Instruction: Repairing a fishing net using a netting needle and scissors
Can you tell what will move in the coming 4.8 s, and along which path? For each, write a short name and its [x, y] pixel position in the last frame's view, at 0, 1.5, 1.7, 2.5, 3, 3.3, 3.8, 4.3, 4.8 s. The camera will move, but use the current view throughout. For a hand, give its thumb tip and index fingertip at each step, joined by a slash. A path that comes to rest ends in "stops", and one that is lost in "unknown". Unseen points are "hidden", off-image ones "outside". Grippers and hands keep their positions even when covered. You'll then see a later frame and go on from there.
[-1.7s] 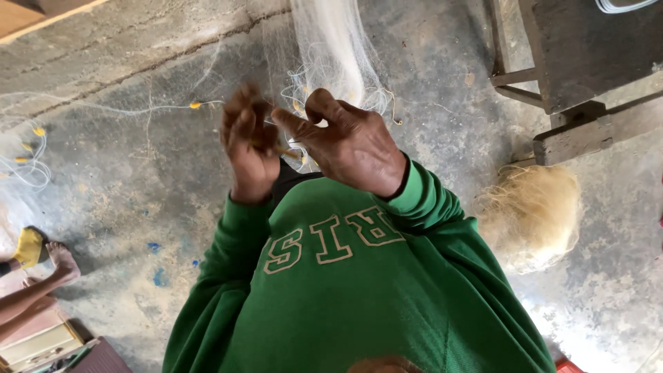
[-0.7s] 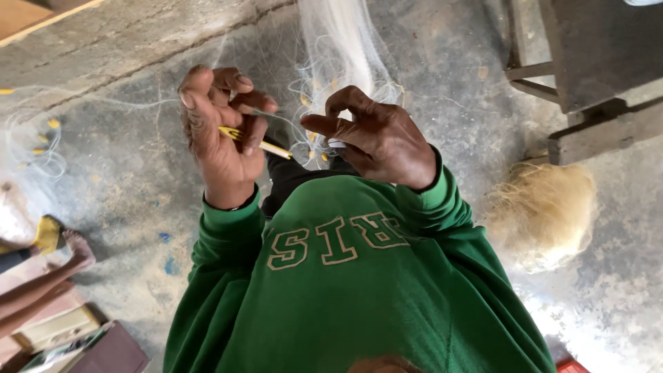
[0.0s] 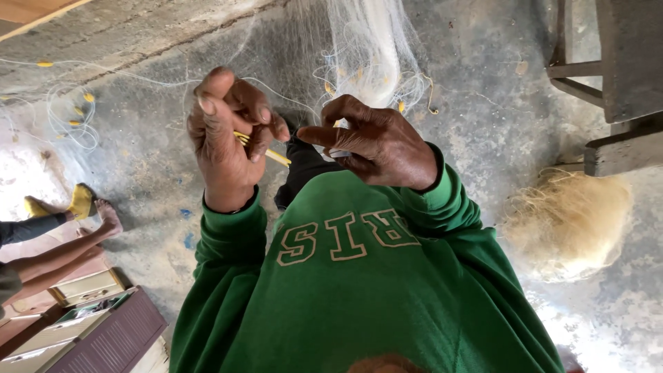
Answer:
yellow netting needle: [259, 147] [231, 178] [225, 187] [237, 194] [291, 178] [302, 179] [288, 176] [290, 170] [289, 179]
small red-handled scissors: [341, 153] [315, 180] [308, 182] [312, 169] [363, 164] [366, 172] [340, 193] [353, 174] [344, 203]
white fishing net with yellow floats: [365, 57] [352, 62] [348, 71] [325, 86] [335, 86] [351, 88] [363, 85] [370, 80] [364, 82]
left hand: [209, 106]/[229, 75] [189, 188]/[165, 122] [174, 203]/[151, 141] [210, 230]/[185, 151] [253, 193]/[266, 127] [244, 180]/[274, 125] [219, 177]/[250, 125] [220, 177]/[248, 125] [217, 189]/[245, 134]
right hand: [341, 137]/[305, 133] [310, 158]/[275, 159] [306, 159]/[266, 161] [273, 197]/[277, 170] [328, 158]/[333, 163] [337, 166]/[336, 168] [315, 180]/[313, 183] [333, 178]/[327, 180] [348, 194]/[343, 214]

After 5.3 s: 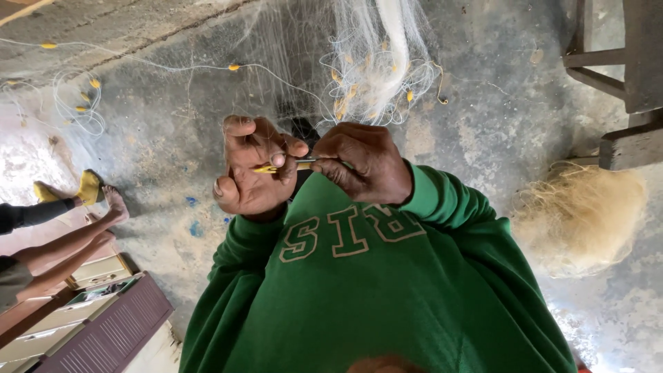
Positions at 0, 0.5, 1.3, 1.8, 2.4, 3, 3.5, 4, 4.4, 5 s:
yellow netting needle: [288, 167] [286, 169] [279, 170] [255, 163] [243, 130] [232, 133] [262, 135] [280, 149] [277, 159] [295, 166]
small red-handled scissors: [321, 160] [314, 154] [361, 165] [333, 225] [293, 199] [249, 172] [259, 188] [268, 203] [247, 218] [243, 216]
white fishing net with yellow floats: [375, 62] [377, 64] [368, 64] [359, 62] [350, 69] [314, 75] [334, 86] [366, 100] [374, 112] [383, 105]
left hand: [216, 184]/[245, 128] [219, 186]/[252, 130] [198, 174]/[233, 126] [161, 136]/[204, 111] [176, 83]/[221, 83] [167, 105]/[209, 95] [183, 113]/[219, 94] [198, 137]/[233, 117] [192, 155]/[229, 128] [217, 154]/[253, 131]
right hand: [314, 161]/[311, 157] [307, 155]/[309, 156] [357, 161]/[352, 159] [340, 220]/[326, 225] [251, 313]/[253, 311] [283, 152]/[251, 173] [254, 184]/[230, 187] [259, 217]/[263, 183] [261, 243]/[245, 241] [244, 257]/[236, 258]

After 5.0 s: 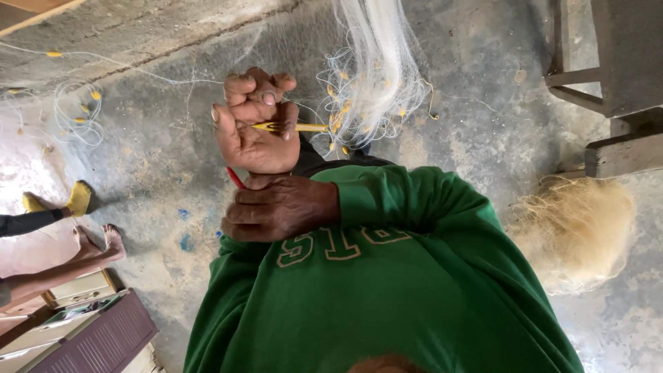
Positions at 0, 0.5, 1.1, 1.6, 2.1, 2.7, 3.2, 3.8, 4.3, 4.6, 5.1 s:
yellow netting needle: [290, 127] [278, 131] [314, 124] [284, 94] [344, 112] [360, 97] [355, 119] [454, 136] [502, 102] [494, 100] [473, 95]
small red-handled scissors: [237, 180] [238, 182] [210, 191] [182, 200] [222, 190] [233, 198] [220, 193] [271, 137] [287, 128] [287, 131] [289, 143]
white fishing net with yellow floats: [375, 67] [378, 53] [365, 32] [353, 23] [357, 27] [347, 30] [351, 34] [382, 27] [404, 4] [404, 11] [419, 17]
left hand: [214, 111]/[251, 87] [190, 109]/[227, 86] [158, 123]/[190, 97] [122, 134]/[150, 101] [229, 103]/[203, 95] [222, 116]/[213, 95] [253, 109]/[223, 76] [349, 64]/[328, 65] [360, 61]/[342, 54] [380, 81]/[369, 60] [381, 105]/[369, 84]
right hand: [236, 222]/[228, 223] [306, 209]/[280, 209] [323, 121]/[308, 115] [295, 98]/[285, 116] [351, 118]/[334, 123] [369, 102]/[352, 113] [364, 119]/[349, 128] [460, 145]/[434, 140] [506, 112]/[474, 120] [498, 109]/[469, 118] [481, 103]/[457, 103]

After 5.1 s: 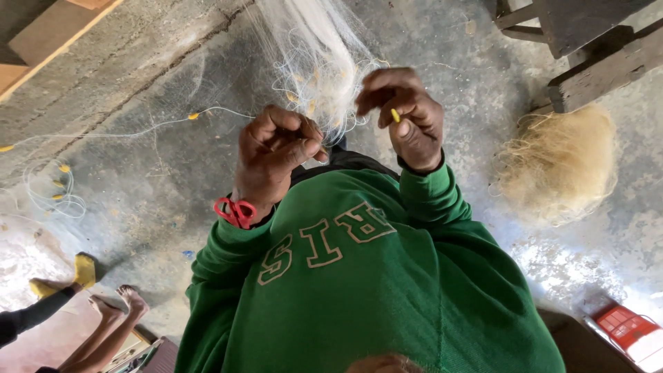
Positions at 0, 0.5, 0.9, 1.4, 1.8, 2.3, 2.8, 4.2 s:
yellow netting needle: [396, 116] [373, 119] [347, 120] [328, 127] [312, 139] [302, 154] [312, 154] [331, 99]
small red-handled scissors: [236, 213] [235, 211] [232, 203] [235, 215] [238, 223] [230, 229] [230, 228] [228, 223]
white fishing net with yellow floats: [321, 57] [326, 57] [330, 52] [333, 55] [332, 62] [327, 68] [333, 69] [327, 61]
left hand: [314, 147]/[296, 132] [308, 146]/[289, 137] [311, 138]/[290, 129] [306, 149]/[284, 141] [309, 156]/[286, 143] [301, 163]/[283, 148] [294, 158]/[278, 149] [279, 144]/[264, 150]
right hand: [403, 126]/[385, 124] [375, 134]/[364, 125] [347, 135]/[339, 130] [337, 136]/[314, 124] [322, 149]/[299, 126] [317, 157]/[298, 120] [334, 148]/[306, 120] [340, 111]/[309, 94]

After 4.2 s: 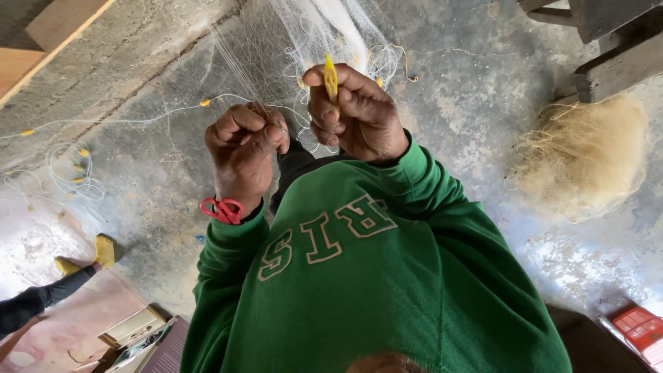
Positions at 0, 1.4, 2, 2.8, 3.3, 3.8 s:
yellow netting needle: [331, 83] [331, 87] [329, 115] [332, 110] [331, 102] [281, 136]
small red-handled scissors: [223, 211] [217, 213] [221, 215] [235, 218] [232, 221] [238, 220]
white fishing net with yellow floats: [327, 41] [323, 44] [322, 51] [304, 54] [313, 49] [316, 64]
left hand: [276, 131]/[261, 137] [267, 130]/[266, 132] [261, 133]/[252, 116] [295, 140]/[276, 113] [277, 145]/[257, 119] [279, 137]/[285, 132]
right hand: [340, 97]/[307, 77] [334, 85]/[316, 93] [331, 101]/[329, 121] [343, 109]/[344, 131] [333, 104]/[323, 113] [283, 150]/[283, 142]

